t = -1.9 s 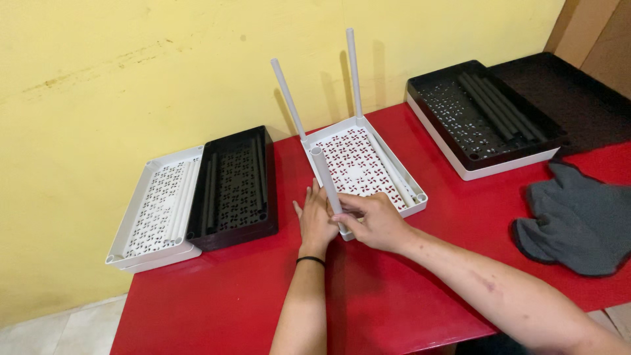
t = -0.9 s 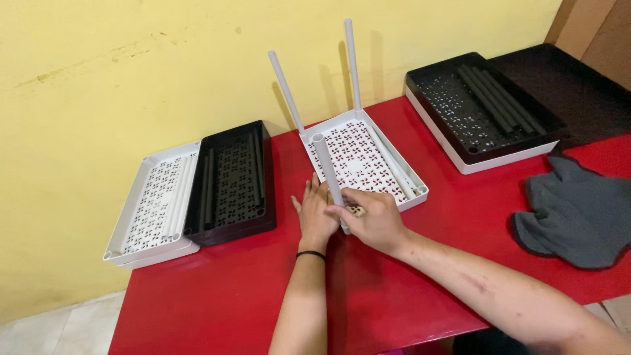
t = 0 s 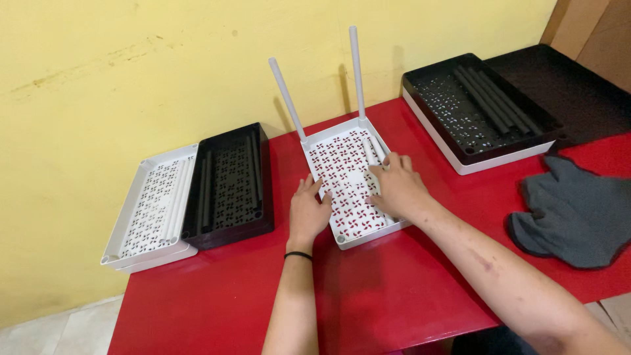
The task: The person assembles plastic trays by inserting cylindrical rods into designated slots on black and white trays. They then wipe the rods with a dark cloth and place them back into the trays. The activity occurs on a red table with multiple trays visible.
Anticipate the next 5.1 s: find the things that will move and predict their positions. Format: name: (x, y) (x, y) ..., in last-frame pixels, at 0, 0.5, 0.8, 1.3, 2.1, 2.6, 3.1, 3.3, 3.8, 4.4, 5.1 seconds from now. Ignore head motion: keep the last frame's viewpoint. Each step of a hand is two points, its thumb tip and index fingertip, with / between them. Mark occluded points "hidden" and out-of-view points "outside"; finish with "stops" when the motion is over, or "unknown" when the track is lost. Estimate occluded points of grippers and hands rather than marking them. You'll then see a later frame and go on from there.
white perforated tray: (355, 182) (367, 206) (369, 252) (372, 256) (371, 250) (367, 234) (365, 220) (380, 225) (383, 231) (385, 232) (371, 221)
white plastic rod: (376, 170) (389, 212) (403, 217) stops
white plastic rod: (358, 73) (358, 73) (358, 73) (378, 119) (382, 99) (362, 212) (381, 210) (397, 217) stops
white plastic rod: (288, 99) (288, 99) (288, 99) (288, 99) (288, 99) (288, 99) (288, 99) (288, 99) (289, 122) (292, 123) (375, 213)
left hand: (331, 189)/(324, 174) (334, 190)/(317, 172) (320, 184)/(304, 180) (312, 177)/(309, 182) (304, 176)/(302, 179) (297, 174)/(294, 165) (297, 174)/(282, 165) (315, 183)/(306, 166) (320, 185)/(312, 173) (319, 185)/(313, 174) (315, 177)/(309, 182)
right hand: (366, 199)/(371, 164) (366, 192)/(369, 164) (379, 161)/(395, 151) (376, 163)/(374, 156) (368, 153)/(376, 145) (363, 253)/(359, 216) (362, 223)/(377, 219) (348, 181)/(351, 173) (310, 163)/(307, 157) (306, 163)/(309, 152) (373, 236)/(374, 225)

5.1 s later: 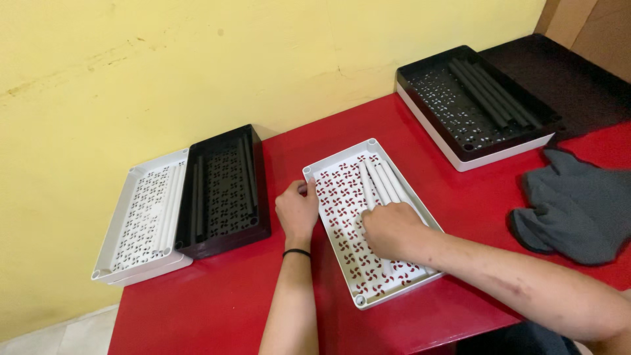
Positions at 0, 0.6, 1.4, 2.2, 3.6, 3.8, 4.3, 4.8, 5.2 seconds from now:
white perforated tray: (371, 221) (379, 222) (562, 58) (573, 90) (571, 79) stops
white plastic rod: (375, 217) outside outside outside hidden hidden hidden hidden hidden
black plastic rod: hidden hidden hidden hidden (418, 103) (368, 190) (383, 191) (393, 194) (366, 188)
dark grey cloth: (574, 209) (574, 209) (574, 209) (574, 209) (574, 209) (574, 209) (574, 209) (578, 237) (455, 196)
left hand: (312, 178)/(306, 183) (329, 220)/(324, 218) (582, 76)/(532, 50) (590, 115)/(560, 101) (378, 175)/(359, 146) (360, 191)/(341, 162) (419, 193)/(399, 178) (529, 246)/(520, 213) (353, 196)/(343, 184)
right hand: (373, 236)/(374, 225) (426, 204)/(419, 183) outside outside (462, 143)/(458, 131) (413, 187)/(403, 177) (498, 186)/(508, 182) (583, 216)/(573, 196) (423, 199)/(408, 175)

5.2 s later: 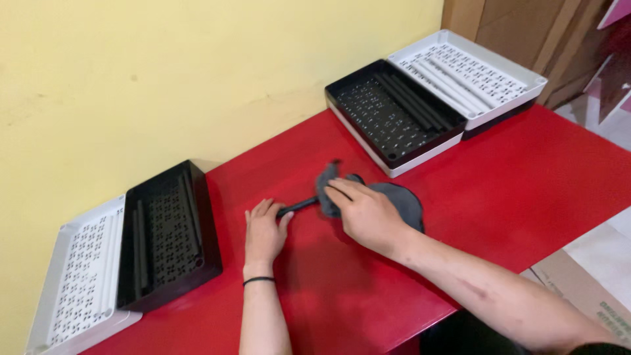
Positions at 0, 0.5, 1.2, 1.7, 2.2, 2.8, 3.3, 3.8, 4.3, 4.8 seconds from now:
black plastic rod: (301, 205) (292, 201) (288, 206) (284, 209) (282, 206) (285, 208) (285, 205) (280, 197) (283, 198) (282, 210)
dark grey cloth: (375, 200) (345, 190) (344, 191) (346, 210) (341, 216) (339, 202) (344, 199) (353, 197) (348, 194) (340, 200)
left hand: (291, 215)/(280, 204) (288, 208)/(279, 213) (284, 212)/(272, 211) (269, 221)/(261, 213) (261, 216)/(251, 217) (280, 210)/(270, 214) (281, 212)/(272, 207) (265, 210)/(259, 209) (267, 208)/(262, 208) (278, 213)/(267, 213)
right hand: (348, 208)/(330, 188) (326, 188)/(317, 166) (313, 200)/(306, 185) (316, 206)/(320, 192) (312, 205)/(313, 188) (292, 208)/(289, 193) (307, 200)/(290, 187) (314, 190)/(300, 177) (310, 192)/(295, 178) (300, 207)/(286, 192)

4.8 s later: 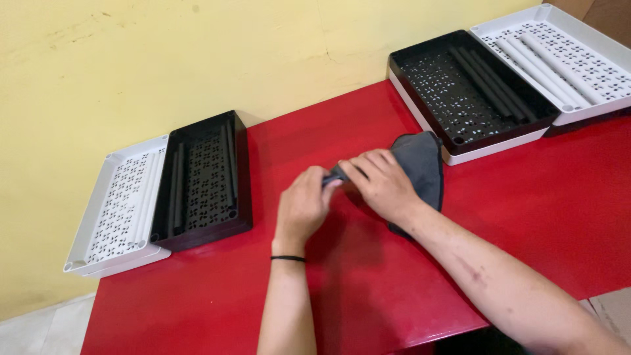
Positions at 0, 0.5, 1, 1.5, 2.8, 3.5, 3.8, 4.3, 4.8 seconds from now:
black plastic rod: (340, 177) (336, 161) (341, 175) (332, 163) (338, 174) (330, 163) (327, 167) (325, 169) (337, 175)
dark grey cloth: (406, 177) (421, 166) (416, 170) (416, 169) (412, 172) (414, 167) (409, 171) (408, 170) (416, 169)
left hand: (333, 180)/(321, 178) (322, 176)/(313, 172) (332, 179)/(321, 172) (310, 175)/(301, 173) (321, 178)/(310, 173) (305, 172)/(296, 173) (304, 174)/(298, 178) (297, 171)/(289, 169) (326, 181)/(314, 177)
right hand: (357, 177)/(345, 159) (368, 161)/(358, 144) (360, 173)/(351, 158) (376, 158)/(362, 143) (362, 170)/(352, 155) (370, 159)/(360, 143) (370, 162)/(357, 145) (363, 168)/(350, 150) (360, 172)/(346, 156)

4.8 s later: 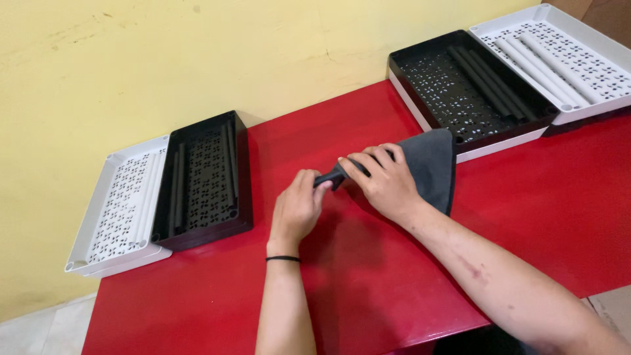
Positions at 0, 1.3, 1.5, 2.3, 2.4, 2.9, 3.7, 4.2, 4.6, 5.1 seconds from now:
left hand: (325, 181)/(313, 177) (335, 183)/(324, 178) (306, 181)/(295, 177) (321, 183)/(310, 180) (341, 186)/(329, 181) (319, 180)/(307, 176) (337, 180)/(327, 179) (343, 186)/(329, 181) (330, 186)/(318, 174) (301, 177)/(289, 171)
right hand: (359, 172)/(345, 156) (356, 179)/(344, 160) (373, 160)/(362, 144) (362, 168)/(354, 153) (350, 187)/(338, 169) (368, 164)/(360, 147) (353, 183)/(342, 166) (356, 185)/(344, 169) (371, 169)/(357, 152) (382, 156)/(369, 142)

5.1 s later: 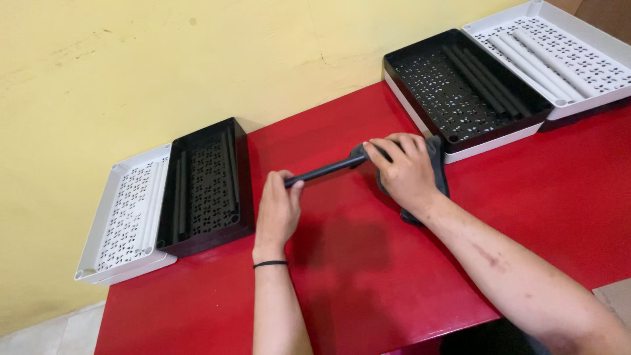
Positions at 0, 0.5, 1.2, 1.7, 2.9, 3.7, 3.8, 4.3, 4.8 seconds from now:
black plastic rod: (329, 169) (318, 167) (332, 177) (288, 167) (341, 172) (336, 183) (344, 171) (354, 158) (348, 165)
dark grey cloth: (408, 173) (410, 170) (408, 177) (392, 186) (390, 162) (382, 168) (387, 157) (387, 176) (390, 175)
left hand: (301, 181)/(289, 175) (290, 178)/(281, 176) (312, 177)/(297, 168) (297, 173)/(300, 166) (329, 188)/(323, 178) (337, 187)/(326, 190) (338, 186)/(326, 192) (334, 185)/(324, 190) (332, 185)/(321, 190)
right hand: (380, 157)/(367, 144) (374, 162)/(361, 146) (357, 178)/(352, 163) (351, 176)/(350, 168) (357, 178)/(349, 151) (360, 194)/(334, 174) (373, 176)/(353, 149) (352, 185)/(351, 163) (372, 166)/(357, 142)

